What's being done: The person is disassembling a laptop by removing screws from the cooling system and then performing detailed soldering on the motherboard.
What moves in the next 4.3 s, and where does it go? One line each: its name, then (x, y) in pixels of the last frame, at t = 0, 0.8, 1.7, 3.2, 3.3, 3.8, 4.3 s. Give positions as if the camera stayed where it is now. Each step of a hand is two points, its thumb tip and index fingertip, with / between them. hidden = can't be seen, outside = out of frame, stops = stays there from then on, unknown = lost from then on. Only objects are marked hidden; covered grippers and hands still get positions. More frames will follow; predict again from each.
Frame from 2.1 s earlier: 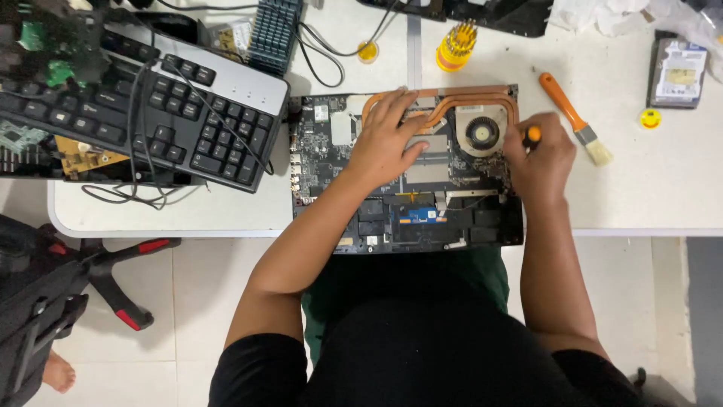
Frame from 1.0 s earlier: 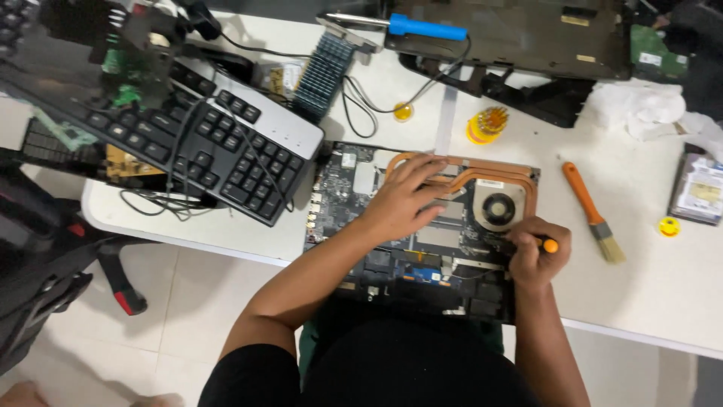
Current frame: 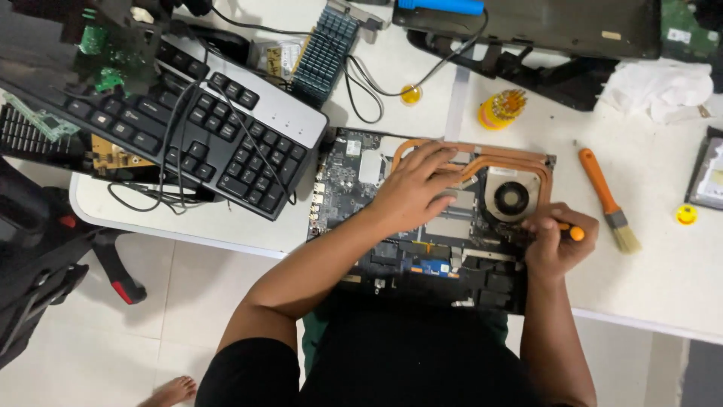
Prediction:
left hand: (453, 199)/(462, 175) (456, 188)/(465, 157) (458, 189)/(465, 158) (458, 191)/(458, 148) (459, 190)/(458, 146) (459, 188)/(463, 143) (460, 190)/(465, 147)
right hand: (550, 218)/(559, 218) (604, 230)/(556, 213) (573, 230)/(570, 210) (548, 208)/(560, 219) (552, 209)/(564, 219) (549, 216)/(637, 218) (555, 223)/(570, 214)

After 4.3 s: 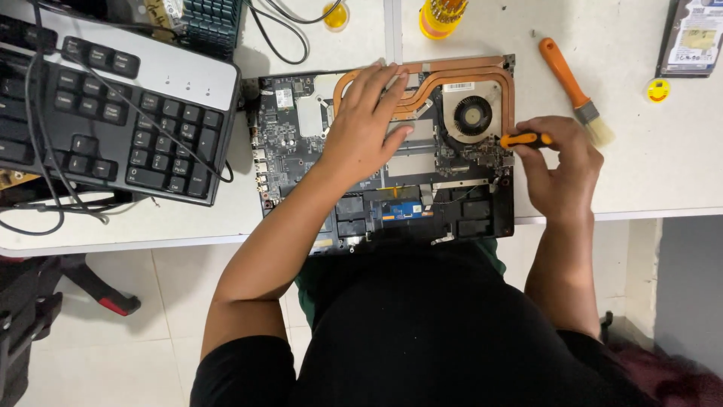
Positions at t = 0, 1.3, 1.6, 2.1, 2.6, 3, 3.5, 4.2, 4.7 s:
orange and black screwdriver: (523, 139) (561, 32) (563, 55) (566, 55) (568, 57) (551, 70) (571, 64) (571, 58) (564, 63)
left hand: (412, 124)/(406, 72) (367, 88)/(358, 48) (371, 96)/(364, 56) (375, 100)/(370, 62) (375, 102)/(370, 65) (386, 101)/(390, 71) (391, 97)/(410, 75) (393, 80)/(406, 73) (451, 92)/(458, 91)
right hand: (518, 139)/(532, 126) (580, 18)/outside (581, 44)/(616, 8) (578, 55)/(621, 15) (581, 58)/(627, 20) (566, 75)/(613, 31) (583, 59)/(635, 23) (582, 53)/(624, 17) (580, 54)/(621, 14)

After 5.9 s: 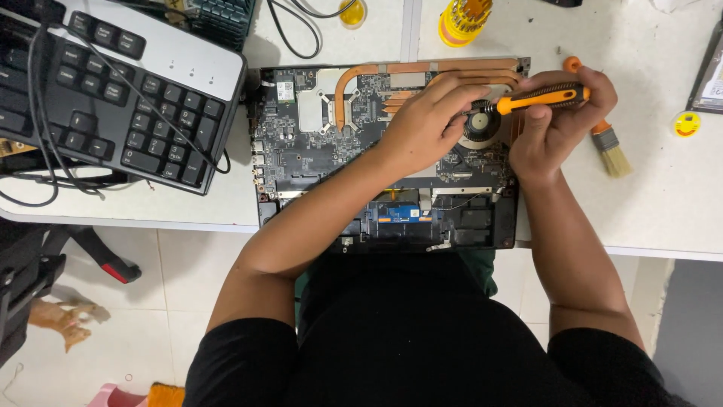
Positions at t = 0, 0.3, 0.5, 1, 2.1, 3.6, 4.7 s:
orange and black screwdriver: (531, 99) (529, 101) (528, 103) (527, 100) (586, 82) (500, 51) (554, 39)
small black screw: hidden hidden hidden hidden (509, 87) (439, 83) hidden
left hand: (457, 113)/(487, 91) (458, 112)/(486, 90) (459, 112)/(485, 89) (466, 114)/(485, 81) (357, 82)/(351, 31) (323, 125)/(313, 98) (400, 148)/(377, 92)
right hand: (547, 110)/(572, 73) (544, 113)/(572, 77) (542, 114)/(570, 79) (540, 112)/(571, 72) (609, 90)/(658, 57) (523, 42)/(544, 11) (588, 29)/(600, 20)

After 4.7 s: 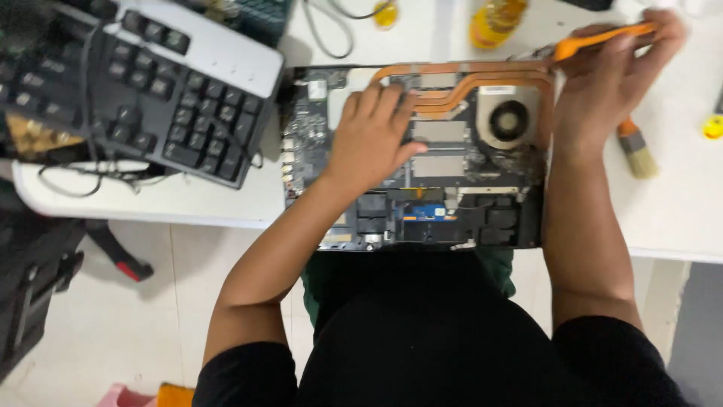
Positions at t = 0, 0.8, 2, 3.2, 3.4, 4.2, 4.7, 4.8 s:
orange and black screwdriver: (593, 41) (674, 39) (601, 23) (485, 64) (478, 79) (475, 127) (473, 136) (554, 49)
small black screw: hidden (584, 49) (538, 34) hidden hidden hidden hidden hidden
left hand: (430, 147)/(409, 91) (432, 123)/(414, 93) (399, 144)/(362, 52) (393, 103)/(388, 81) (430, 128)/(426, 99) (427, 138)/(426, 124) (429, 159)/(441, 126) (420, 146)/(437, 113)
right hand: (630, 31)/(640, 22) (706, 31)/outside (636, 11)/(606, 17) (490, 57)/(510, 32) (480, 78)/(504, 51) (445, 128)/(446, 115) (474, 107)/(466, 108) (541, 31)/(539, 39)

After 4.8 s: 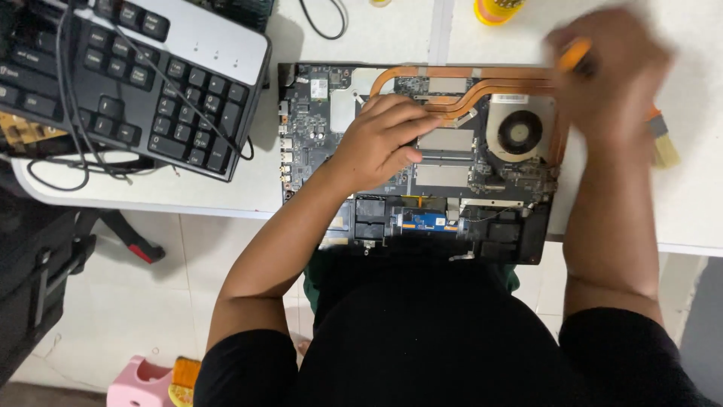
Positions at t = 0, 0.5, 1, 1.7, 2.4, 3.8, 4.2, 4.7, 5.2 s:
orange and black screwdriver: (574, 54) outside outside (558, 53) (479, 94) (491, 105) (489, 112) (487, 122) (486, 124)
left hand: (420, 155)/(440, 120) (433, 150)/(441, 119) (435, 145)/(442, 120) (424, 133)/(428, 83) (418, 122)/(426, 101) (423, 132)/(421, 129) (424, 134)/(421, 129) (425, 138)/(423, 133) (424, 131)/(424, 129)
right hand: (561, 33)/(558, 43) outside outside (578, 40)/(560, 26) (489, 98)/(487, 74) (506, 110)/(500, 86) (490, 113)/(498, 94) (488, 124)/(494, 104) (486, 127)/(494, 105)

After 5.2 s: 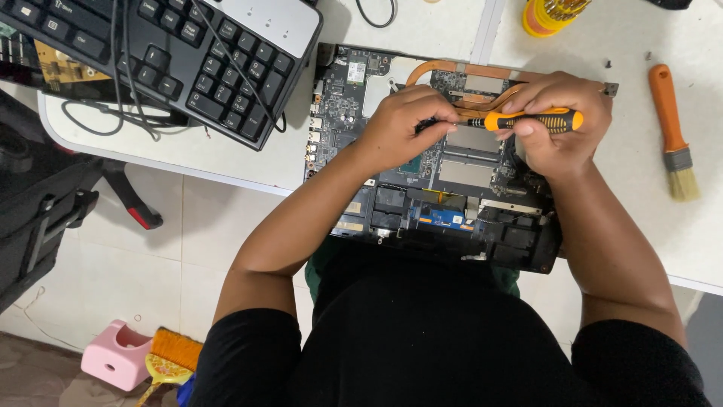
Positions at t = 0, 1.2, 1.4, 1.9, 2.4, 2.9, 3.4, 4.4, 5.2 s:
orange and black screwdriver: (523, 122) (521, 112) (531, 108) (511, 96) (508, 96) (504, 97) (495, 90) (460, 70) (457, 81)
left hand: (456, 124)/(456, 123) (454, 120)/(462, 104) (455, 124)/(466, 98) (427, 106)/(451, 83) (427, 107)/(448, 91) (426, 106)/(449, 92) (428, 107)/(450, 92) (425, 101)/(448, 73) (426, 100)/(449, 67)
right hand: (524, 125)/(533, 105) (509, 114)/(523, 96) (525, 106)/(534, 90) (497, 95)/(515, 80) (493, 98)/(514, 82) (484, 100)/(506, 80) (486, 102)/(505, 69) (431, 83)/(456, 42) (464, 84)/(454, 41)

